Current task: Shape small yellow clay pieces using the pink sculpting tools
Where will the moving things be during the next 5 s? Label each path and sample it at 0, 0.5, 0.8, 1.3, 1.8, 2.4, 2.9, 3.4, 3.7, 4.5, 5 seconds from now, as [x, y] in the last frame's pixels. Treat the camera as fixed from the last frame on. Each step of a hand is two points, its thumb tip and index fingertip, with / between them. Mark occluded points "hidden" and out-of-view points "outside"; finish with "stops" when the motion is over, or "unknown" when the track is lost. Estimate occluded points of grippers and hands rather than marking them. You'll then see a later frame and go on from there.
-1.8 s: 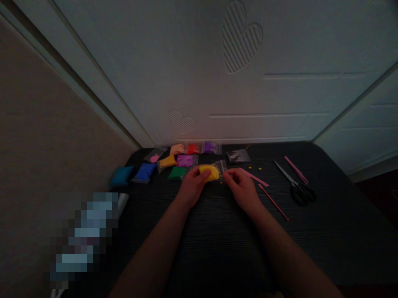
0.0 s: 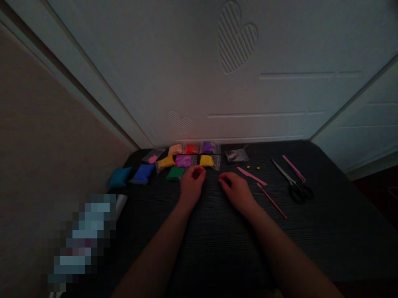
bag of green clay: [176, 174] [176, 174] [176, 174] [176, 174] [176, 174] [176, 174] [176, 174] [176, 174] [176, 174] [183, 172] [186, 175]
left hand: [205, 172]/[204, 170] [205, 171]/[205, 170] [205, 171]/[204, 170] [205, 171]/[204, 170] [203, 170]/[202, 169] [202, 170]/[201, 168] [205, 171]/[203, 170] [205, 173]/[205, 172] [190, 169]/[191, 164] [185, 171]/[190, 169] [184, 172]/[191, 170]
right hand: [221, 181]/[218, 179] [225, 174]/[226, 175] [233, 168]/[227, 173] [232, 169]/[227, 170] [229, 173]/[227, 177] [219, 184]/[220, 184] [224, 179]/[222, 177] [224, 177]/[222, 178] [222, 179]/[222, 178] [220, 185]/[219, 182] [220, 184]/[219, 180]

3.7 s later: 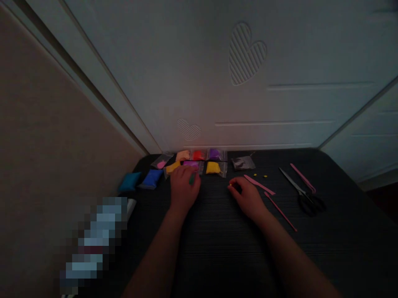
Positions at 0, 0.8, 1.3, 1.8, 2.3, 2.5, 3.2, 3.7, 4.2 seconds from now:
bag of green clay: [192, 179] [194, 179] [196, 183] [194, 179] [209, 179] [210, 181] [222, 177] [225, 174] [217, 176]
left hand: [199, 176]/[199, 170] [193, 177]/[197, 175] [192, 178]/[199, 176] [199, 182]/[197, 168] [214, 186]/[208, 167] [214, 186]/[208, 169] [221, 192]/[218, 181] [221, 193]/[225, 188] [222, 193]/[225, 197]
right hand: [230, 187]/[230, 185] [227, 192]/[226, 189] [228, 191]/[226, 188] [230, 187]/[227, 186] [225, 189]/[221, 187] [227, 188]/[224, 188] [231, 184]/[230, 186] [228, 187]/[227, 189] [228, 190]/[227, 191]

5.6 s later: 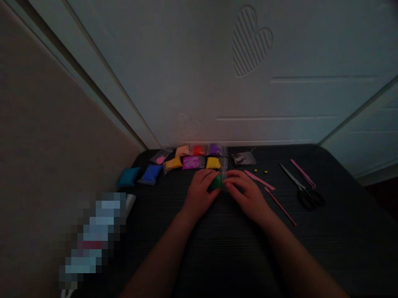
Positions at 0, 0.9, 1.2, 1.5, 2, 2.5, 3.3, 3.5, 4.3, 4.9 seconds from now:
left hand: [218, 187]/[220, 174] [219, 185]/[216, 171] [217, 185]/[217, 171] [219, 189]/[221, 173] [219, 190]/[221, 175] [220, 189]/[222, 176] [220, 190]/[221, 176] [221, 191]/[223, 178] [215, 186]/[215, 172] [211, 186]/[211, 170]
right hand: [229, 186]/[222, 184] [223, 195]/[218, 192] [227, 188]/[222, 183] [225, 190]/[222, 185] [224, 189]/[220, 186] [225, 189]/[221, 186] [224, 190]/[220, 185] [224, 190]/[219, 187] [240, 173]/[233, 172] [242, 172]/[242, 176]

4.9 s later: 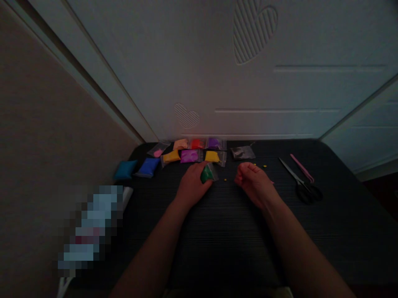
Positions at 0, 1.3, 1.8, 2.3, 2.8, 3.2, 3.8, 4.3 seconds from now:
bag of green clay: [208, 174] [203, 169] stops
left hand: [209, 179]/[209, 164] [197, 173]/[203, 161] [195, 169]/[199, 160] stops
right hand: [241, 166]/[240, 169] [242, 165]/[243, 171] [236, 171]/[227, 169] [217, 207]/[218, 194] [217, 227]/[214, 203] [218, 224]/[216, 200] [217, 227]/[212, 207] [215, 232]/[211, 206]

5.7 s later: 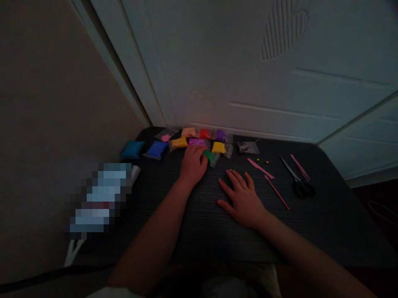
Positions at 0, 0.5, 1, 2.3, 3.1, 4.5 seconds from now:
left hand: [205, 156]/[209, 150] [205, 155]/[209, 149] [225, 161]/[225, 162] [235, 173]/[234, 173] stops
right hand: [221, 204]/[220, 183] [221, 187]/[222, 183] [237, 179]/[234, 176] [241, 178]/[239, 174] [241, 178]/[238, 174] [240, 182]/[237, 178]

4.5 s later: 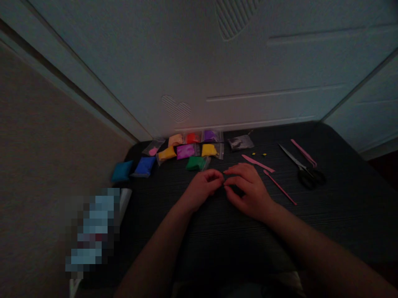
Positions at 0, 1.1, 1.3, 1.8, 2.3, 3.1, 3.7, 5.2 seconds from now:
bag of green clay: [197, 164] [197, 164] [197, 164] [197, 164] [197, 164] [197, 164] [197, 164] [203, 171]
small green clay piece: [223, 183] [228, 176] [227, 175] [209, 167] [191, 159] hidden hidden hidden
left hand: [225, 181]/[224, 182] [228, 178]/[231, 183] [227, 177]/[229, 183] [216, 170]/[215, 171] [198, 159]/[203, 163] [211, 167]/[213, 166] [226, 176]/[229, 180] [212, 179]/[214, 161]
right hand: [229, 189]/[226, 186] [233, 177]/[229, 174] [232, 178]/[228, 174] [245, 164]/[242, 161] [229, 185]/[226, 183] [236, 175]/[230, 171] [231, 182]/[227, 175] [236, 173]/[234, 169]

